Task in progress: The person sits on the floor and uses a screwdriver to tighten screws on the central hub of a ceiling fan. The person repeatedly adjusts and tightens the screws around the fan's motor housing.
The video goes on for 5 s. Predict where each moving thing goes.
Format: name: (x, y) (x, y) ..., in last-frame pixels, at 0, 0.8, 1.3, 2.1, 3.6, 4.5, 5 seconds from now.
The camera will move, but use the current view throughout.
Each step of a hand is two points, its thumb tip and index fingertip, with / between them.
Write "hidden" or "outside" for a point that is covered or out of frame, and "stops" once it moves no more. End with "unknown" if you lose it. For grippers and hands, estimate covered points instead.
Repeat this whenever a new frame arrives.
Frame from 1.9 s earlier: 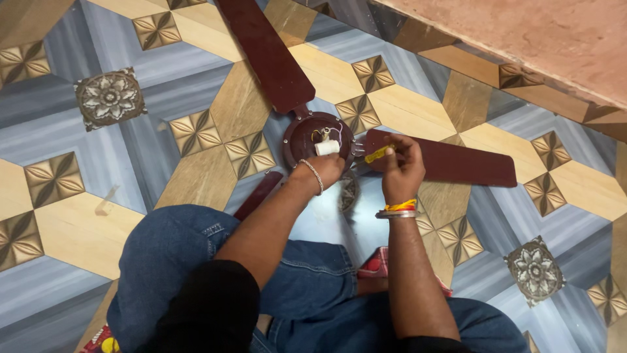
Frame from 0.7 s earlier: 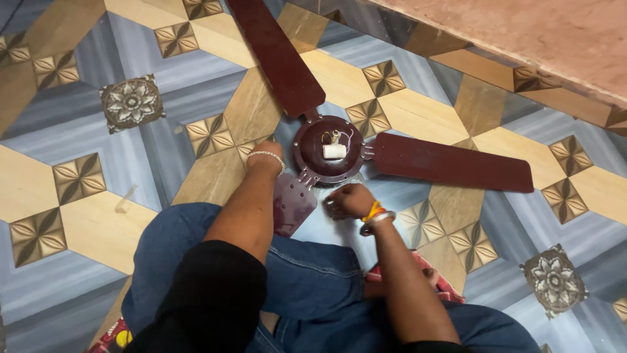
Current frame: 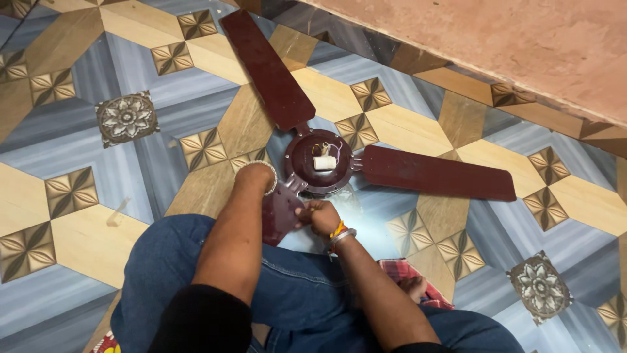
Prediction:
yellow-handled screwdriver: hidden (414, 189) (450, 149) (449, 159) (387, 170) (377, 156) (375, 157)
maroon ceiling fan motor with blade: (319, 161) (319, 161) (319, 157) (333, 170) (379, 190) (384, 186) (388, 183)
maroon fan blade: (278, 218) (373, 100) (425, 83) (428, 94) (424, 84) stops
maroon fan blade: (266, 70) (266, 70) (266, 70) (266, 70) (295, 103) (304, 97) (305, 96)
left hand: (266, 185)/(264, 183) (275, 105)/(268, 92) (289, 155)/(285, 155) (303, 161)/(300, 161) (353, 185)/(347, 193) (359, 158)/(361, 152) (362, 162)/(366, 159)
right hand: (297, 208)/(298, 212) (438, 143)/(434, 158) (482, 112)/(469, 114) (466, 131)/(464, 128) (386, 168)/(396, 159) (379, 154)/(387, 140) (364, 158)/(371, 146)

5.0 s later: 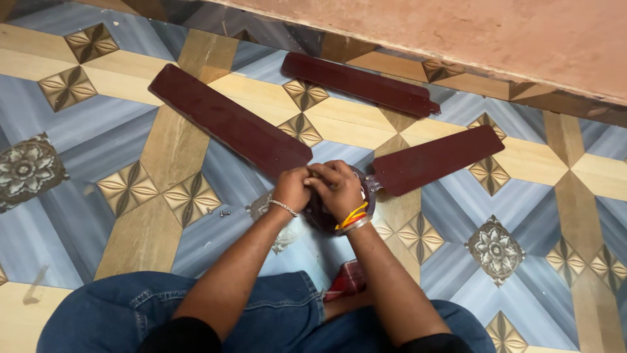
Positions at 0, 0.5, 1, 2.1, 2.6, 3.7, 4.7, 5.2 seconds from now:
left hand: (309, 178)/(313, 174) (316, 179)/(316, 169) (314, 180)/(312, 170) (313, 177)/(319, 163) (316, 175)/(313, 163) stops
right hand: (308, 181)/(312, 167) (322, 174)/(323, 167) (317, 176)/(318, 173) (313, 176)/(326, 169) (314, 177)/(325, 165) (321, 170)/(321, 156) (314, 177)/(315, 162) (313, 173)/(319, 162)

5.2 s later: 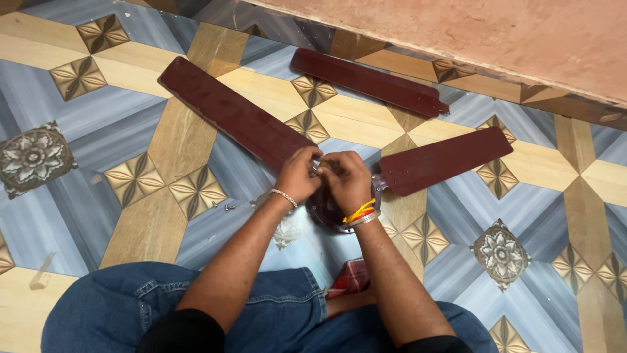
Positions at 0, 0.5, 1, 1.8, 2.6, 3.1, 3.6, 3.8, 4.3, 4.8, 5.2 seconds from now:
yellow-handled screwdriver: (322, 168) (331, 162) (380, 164) (349, 221) (332, 205) (342, 174) (337, 174) (341, 172) (340, 173) stops
maroon fan blade: (237, 116) (237, 116) (237, 116) (237, 116) (237, 116) (237, 116) (237, 122) (238, 122) (226, 135) stops
left hand: (319, 173)/(319, 158) (312, 176)/(313, 166) (313, 180)/(317, 175) (324, 176)/(320, 175) (226, 198)/(226, 196) (263, 192)/(263, 190) (303, 187)/(296, 172) (292, 181)/(295, 182) (294, 187)/(296, 191) (313, 204)/(298, 203) (319, 211)/(313, 192)
right hand: (319, 169)/(326, 158) (336, 160)/(339, 149) (393, 162)/(410, 148) (350, 218)/(356, 199) (337, 199)/(347, 192) (347, 173)/(354, 163) (343, 174)/(349, 163) (345, 171)/(353, 162) (346, 170)/(352, 160) (341, 171)/(348, 161) (338, 174)/(343, 162)

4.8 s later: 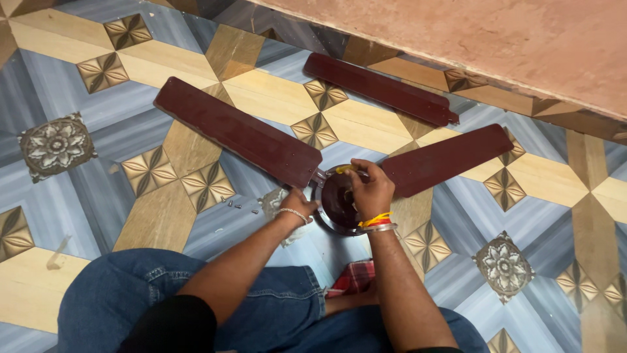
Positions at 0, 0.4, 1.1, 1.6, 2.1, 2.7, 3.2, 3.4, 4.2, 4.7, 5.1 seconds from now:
yellow-handled screwdriver: (344, 170) (342, 171) (337, 176) (328, 175) (331, 174) (333, 174) (333, 177) (333, 175) (332, 178) (334, 177) (351, 168)
maroon ceiling fan motor with blade: (348, 200) (350, 200) (346, 217) stops
left hand: (319, 203)/(305, 201) (324, 209)/(320, 191) (317, 223)/(312, 223) (330, 185)/(330, 176) (332, 184)/(330, 171) (331, 185)/(332, 168) (332, 182)/(332, 170) (329, 183)/(329, 169) (329, 187)/(329, 172) (329, 188)/(331, 171) (320, 196)/(325, 192)
right hand: (348, 169)/(355, 160) (345, 172)/(350, 161) (333, 183)/(336, 170) (331, 182)/(328, 167) (331, 184)/(333, 170) (332, 178)/(334, 164) (335, 179)/(332, 168) (330, 181)/(330, 169) (330, 181)/(330, 167) (336, 177)/(336, 163) (355, 167)/(361, 154)

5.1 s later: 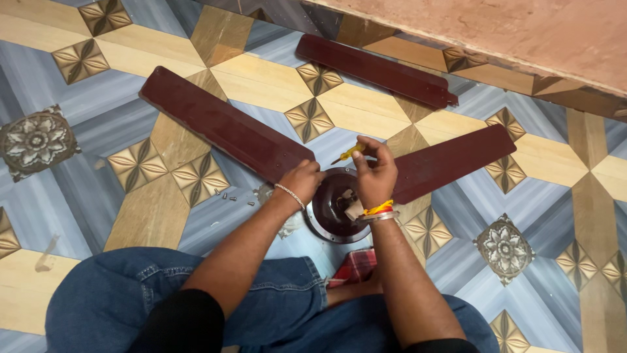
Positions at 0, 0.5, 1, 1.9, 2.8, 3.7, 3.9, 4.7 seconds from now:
yellow-handled screwdriver: (350, 152) (347, 154) (340, 160) (349, 156) (338, 201) (418, 133) (422, 122) (405, 126)
maroon ceiling fan motor with blade: (340, 205) (340, 205) (340, 205) (340, 205) (340, 205) (349, 195) stops
maroon fan blade: (226, 126) (226, 126) (226, 126) (231, 128) (260, 100) (387, 61) (391, 54) (384, 58)
left hand: (318, 182)/(323, 178) (320, 181)/(321, 177) (268, 173)/(268, 172) (273, 158)/(264, 162) (305, 139)/(296, 131) (356, 189)/(342, 164) (353, 189)/(341, 164) unknown
right hand: (354, 151)/(360, 137) (351, 154)/(357, 140) (342, 159)/(348, 145) (350, 150)/(358, 139) (325, 155)/(317, 161) (449, 103)/(445, 104) (447, 94)/(445, 94) (434, 91)/(431, 92)

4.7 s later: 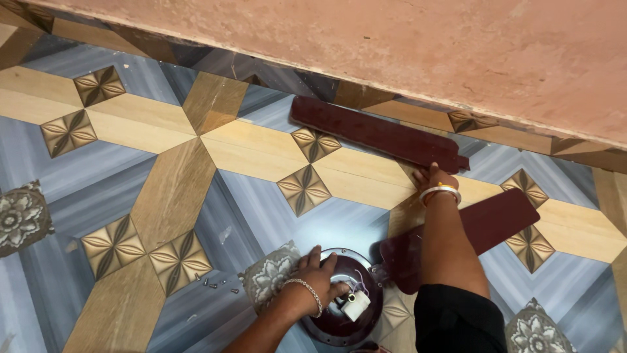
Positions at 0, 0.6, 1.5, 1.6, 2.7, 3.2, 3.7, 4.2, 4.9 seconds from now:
yellow-handled screwdriver: (406, 198) (395, 200) (404, 292) (401, 305) (382, 289) (361, 289) (290, 294) (277, 299) (264, 311)
maroon ceiling fan motor with blade: (338, 296) (337, 297) (336, 294) (338, 298) (316, 285) (314, 310) (309, 304) stops
maroon fan blade: (376, 135) (360, 145) (341, 189) stops
right hand: (434, 163)/(432, 163) (411, 171)/(425, 164) (415, 285)/(419, 286) (413, 281)/(410, 283) (390, 282)/(386, 281) (359, 288)/(372, 272) (287, 297)/(295, 283) (279, 300)/(277, 286) (259, 314)/(254, 293)

